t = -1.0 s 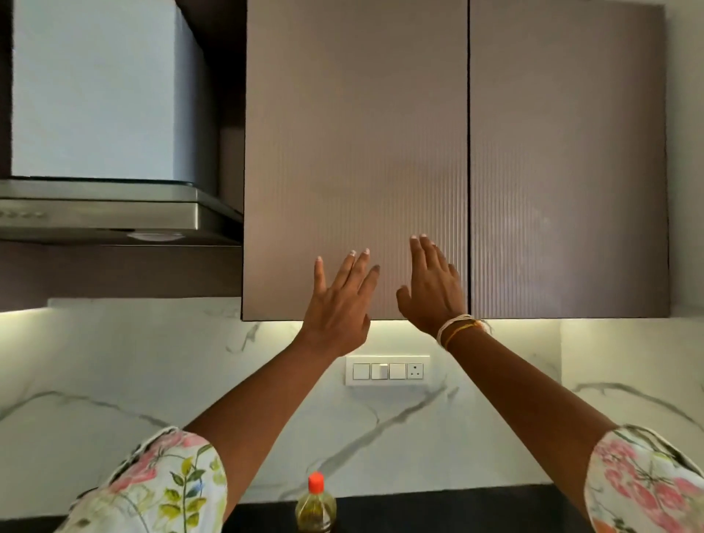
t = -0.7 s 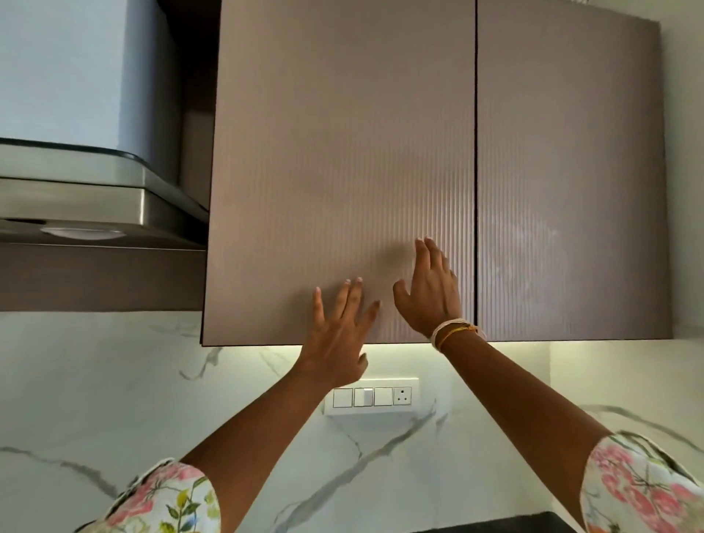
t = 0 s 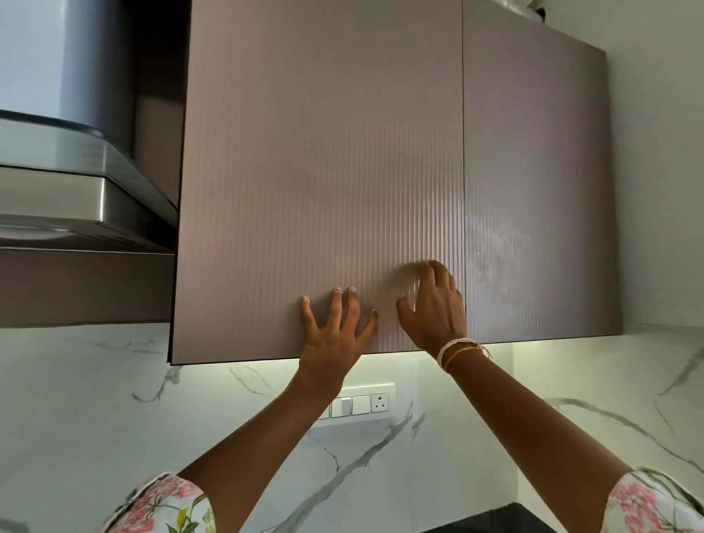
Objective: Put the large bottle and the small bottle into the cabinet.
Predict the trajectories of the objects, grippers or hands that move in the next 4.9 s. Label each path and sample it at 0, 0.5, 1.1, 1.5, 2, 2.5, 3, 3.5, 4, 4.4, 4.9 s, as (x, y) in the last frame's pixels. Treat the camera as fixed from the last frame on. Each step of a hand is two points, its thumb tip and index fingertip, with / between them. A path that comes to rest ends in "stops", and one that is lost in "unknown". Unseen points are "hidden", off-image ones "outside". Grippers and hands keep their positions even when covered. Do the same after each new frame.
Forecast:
brown ribbed cabinet door: (324, 165) (357, 98) outside outside outside stops
large oil bottle with red cap: outside outside outside outside outside outside outside outside outside outside (317, 394)
small oil bottle with black cap: hidden hidden hidden hidden outside outside outside outside outside outside (404, 419)
left hand: (323, 370)/(353, 322) (313, 401)/(365, 326) unknown
right hand: (398, 296)/(418, 268) (526, 268)/(570, 239) unknown

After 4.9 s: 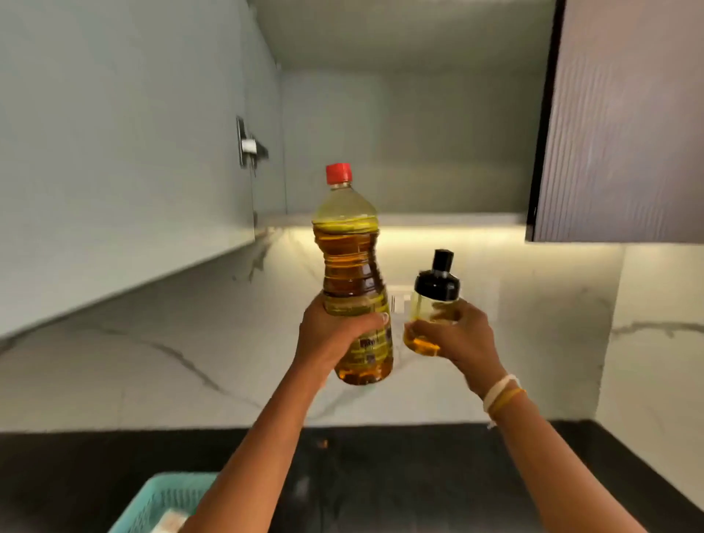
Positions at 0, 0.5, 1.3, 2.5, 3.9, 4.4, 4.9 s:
brown ribbed cabinet door: (121, 132) (121, 132) (121, 132) (121, 132) outside outside outside
large oil bottle with red cap: (352, 277) (358, 116) (367, 138) (356, 146) (356, 146) (356, 146) hidden
small oil bottle with black cap: (432, 304) (438, 138) (417, 169) (409, 159) (409, 159) (409, 159) hidden
left hand: (384, 320)/(360, 291) (384, 155)/(363, 137) (388, 162)/(367, 153) (373, 169)/(320, 129) unknown
right hand: (407, 322)/(428, 307) (410, 176)/(428, 168) (400, 189)/(416, 183) (417, 169)/(448, 157) unknown

